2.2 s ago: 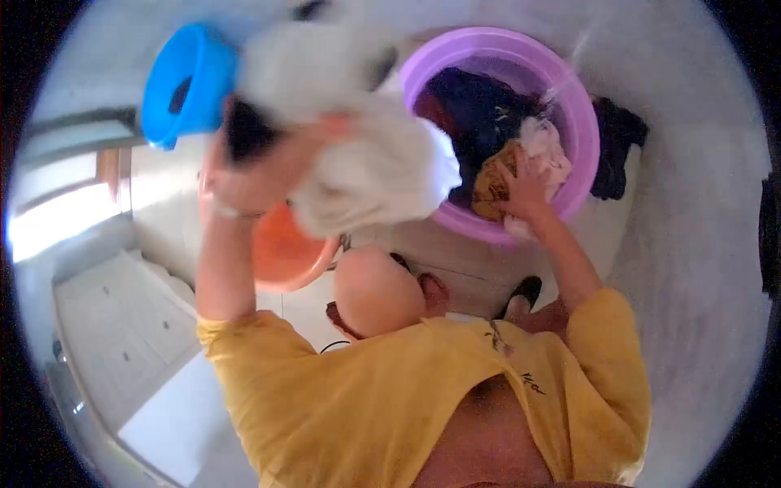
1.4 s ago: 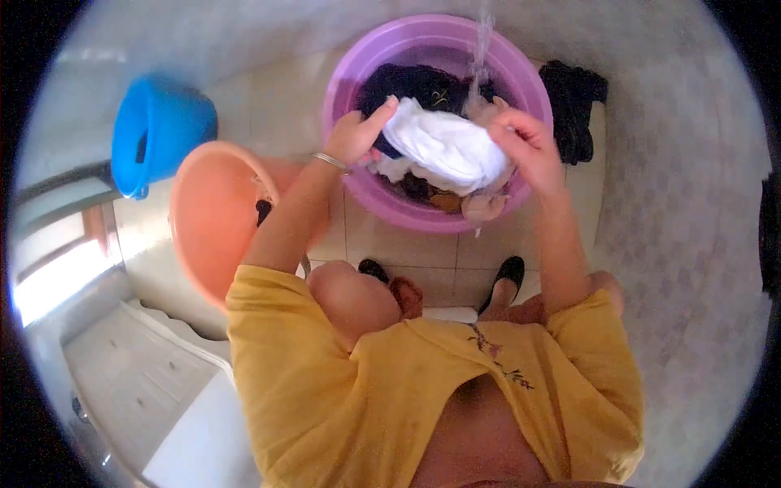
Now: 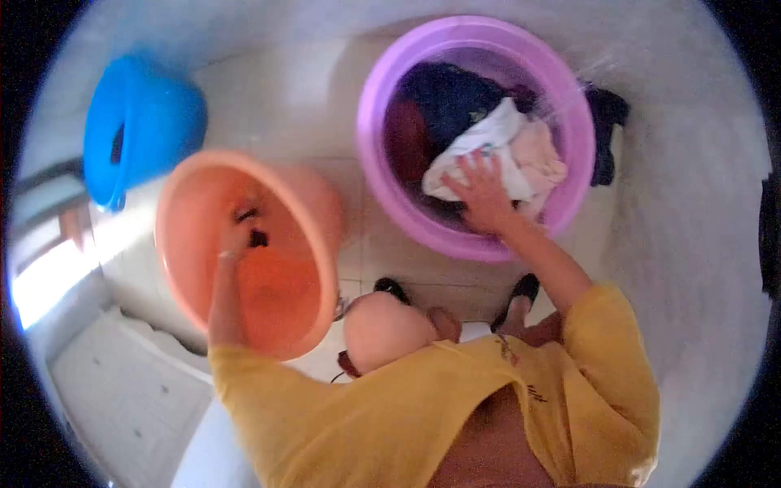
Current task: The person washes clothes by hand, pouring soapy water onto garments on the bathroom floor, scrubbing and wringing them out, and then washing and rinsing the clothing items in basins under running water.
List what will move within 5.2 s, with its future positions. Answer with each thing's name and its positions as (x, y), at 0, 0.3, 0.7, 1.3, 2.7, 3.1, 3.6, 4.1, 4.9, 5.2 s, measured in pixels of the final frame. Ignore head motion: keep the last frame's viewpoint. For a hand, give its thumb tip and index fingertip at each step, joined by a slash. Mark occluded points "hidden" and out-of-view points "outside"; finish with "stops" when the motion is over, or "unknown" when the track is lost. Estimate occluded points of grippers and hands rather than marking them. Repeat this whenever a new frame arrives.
white garment: (478, 149) (485, 141) (532, 147) (494, 140) hidden hidden (477, 189) (487, 195) hidden hidden
black-and-white garment: (250, 228) (244, 208) (494, 186) (460, 206) (460, 206) (460, 206) (460, 206) (460, 206) hidden hidden
pale pink garment: (538, 161) (538, 161) (538, 161) (531, 188) (543, 164) (534, 163) hidden hidden (496, 147) (476, 141)
dark navy garment: (451, 98) (451, 98) (451, 98) (455, 92) (487, 152) (470, 157) (453, 147) (459, 133) (451, 206) (473, 197)
left hand: (251, 219)/(248, 206) (253, 216)/(253, 168) (518, 188)/(529, 141) (484, 134)/(475, 92) (477, 129)/(457, 102) (466, 163)/(434, 136) (432, 127)/(418, 125) (423, 108)/(406, 115) (468, 150)/(446, 119) (453, 132)/(438, 118)
right hand: (464, 211)/(444, 177) (464, 206)/(448, 180) (623, 116)/(619, 108) (510, 114)/(536, 96) (500, 214)/(503, 208) (488, 157)/(510, 124) (477, 119)/(482, 103) (473, 93)/(474, 94) (489, 147)/(514, 118) (473, 126)/(489, 97)

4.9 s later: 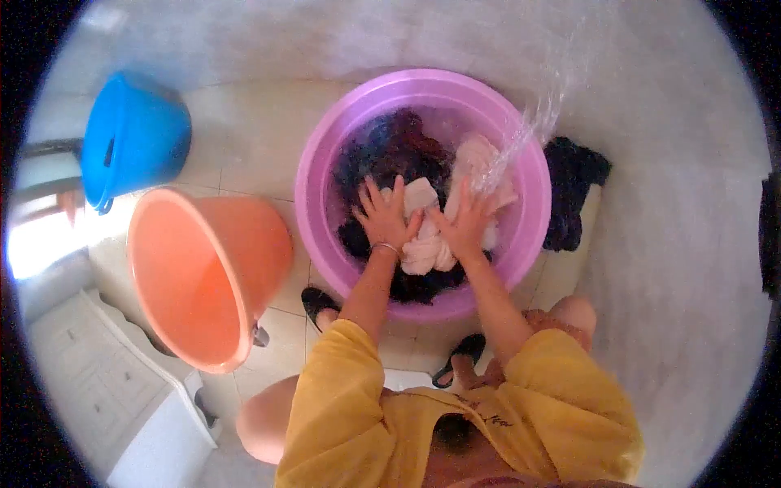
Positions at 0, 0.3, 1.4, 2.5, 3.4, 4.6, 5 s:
white garment: hidden hidden (460, 203) (450, 144) (480, 157) (418, 150) (418, 150)
mustard-yellow garment: (422, 282) (422, 282) (422, 282) (398, 137) (405, 224) (375, 245) (375, 245)
pale pink garment: (449, 207) (435, 197) (424, 264) (438, 209) (464, 232) (478, 223) (468, 232)
dark navy garment: (397, 262) (408, 171) stops
left hand: (419, 209)/(400, 176) (410, 187)/(399, 170) (410, 209)/(390, 174) (411, 163)/(390, 158) (428, 279)/(410, 270) (470, 215)/(453, 191) unknown
right hand: (439, 209)/(469, 180) (431, 183)/(451, 153) (426, 296)/(415, 278) (466, 142)/(467, 132) (548, 134)/(532, 124) (644, 12)/(618, 9) unknown

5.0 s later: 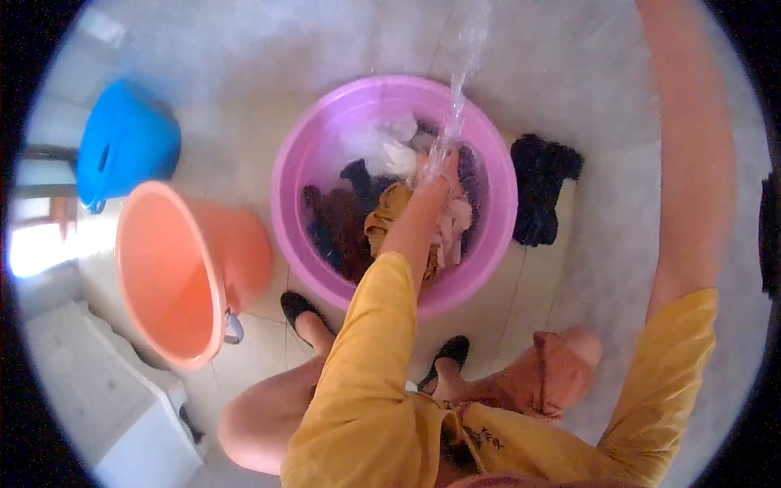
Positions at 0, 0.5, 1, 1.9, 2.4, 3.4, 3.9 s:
white garment: (390, 149) (390, 149) (390, 149) (426, 151) (399, 250) (410, 235) (428, 195)
pale pink garment: (438, 221) (427, 231) (416, 242) (409, 237) hidden hidden (417, 258)

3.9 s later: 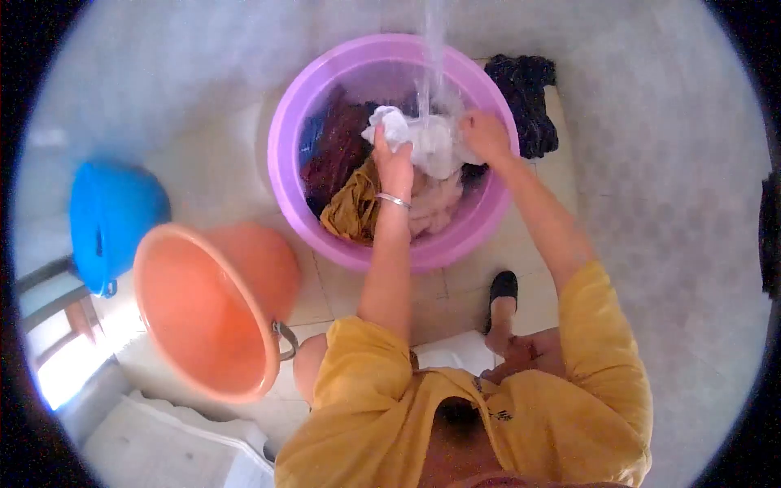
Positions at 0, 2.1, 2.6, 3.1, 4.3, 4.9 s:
white garment: (421, 138) (448, 75) hidden hidden (394, 129) (370, 103)
left hand: (406, 141)/(379, 126) (454, 113)/(436, 93) unknown

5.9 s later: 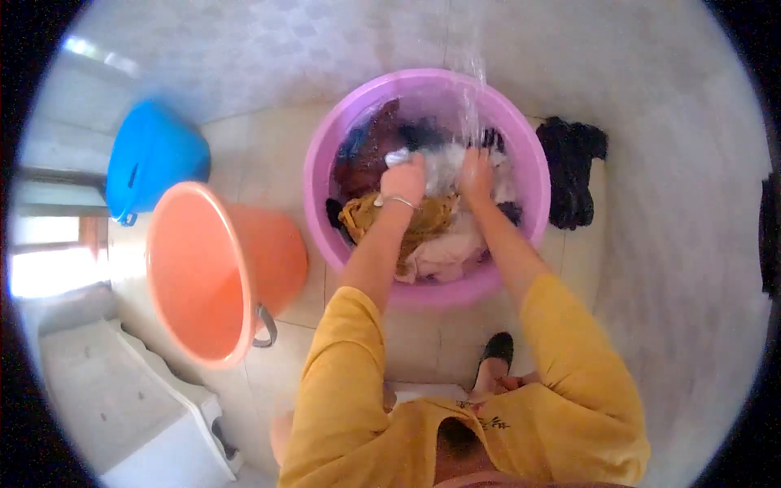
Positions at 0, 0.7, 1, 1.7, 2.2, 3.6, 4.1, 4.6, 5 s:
white garment: (439, 168) (452, 166) (476, 265) (505, 234) (510, 233) (550, 215) (551, 321) (491, 305) (310, 286)
black-and-white garment: (512, 199) (512, 199) (512, 199) (512, 199) (512, 199) (512, 199) (512, 199) (512, 199) (486, 168)
left hand: (421, 173)/(413, 171) (445, 157)/(452, 161) (437, 178)/(475, 186) (490, 243)/(518, 204) (464, 227)/(500, 200) (511, 196)/(510, 157) (553, 319)/(572, 309) (507, 357)/(514, 348) (319, 340)/(323, 336)
right hand: (460, 162)/(467, 155) (477, 175)/(476, 156) (489, 324)/(473, 305) (503, 183)/(480, 193) (524, 166)/(503, 174) (595, 197)/(609, 189) (509, 220)/(515, 228) (459, 278)/(470, 272) (487, 196)/(490, 185)

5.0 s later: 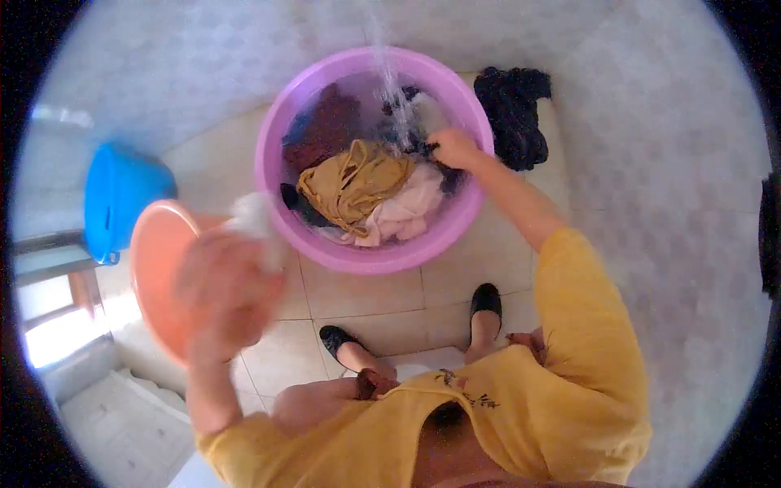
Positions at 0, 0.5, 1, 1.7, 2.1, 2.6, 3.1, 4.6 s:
white garment: (250, 226) (197, 324) (216, 307) hidden hidden hidden hidden hidden
black-and-white garment: (422, 122) (407, 116) (400, 40) (415, 129) (432, 125) (420, 209) (439, 177) (494, 186)
left hand: (269, 278)/(266, 267) (174, 299)/(171, 293) (208, 285)/(206, 283) (178, 266)/(176, 253) (278, 196)/(292, 189) (401, 154)/(429, 153) (448, 175)/(460, 167) (473, 160)/(523, 154)
right hand: (431, 149)/(432, 139) (400, 111)/(396, 102) outside (419, 117)/(419, 107) (428, 104)/(433, 101) (442, 218)/(450, 207) (421, 134)/(415, 144) (541, 141)/(513, 107)

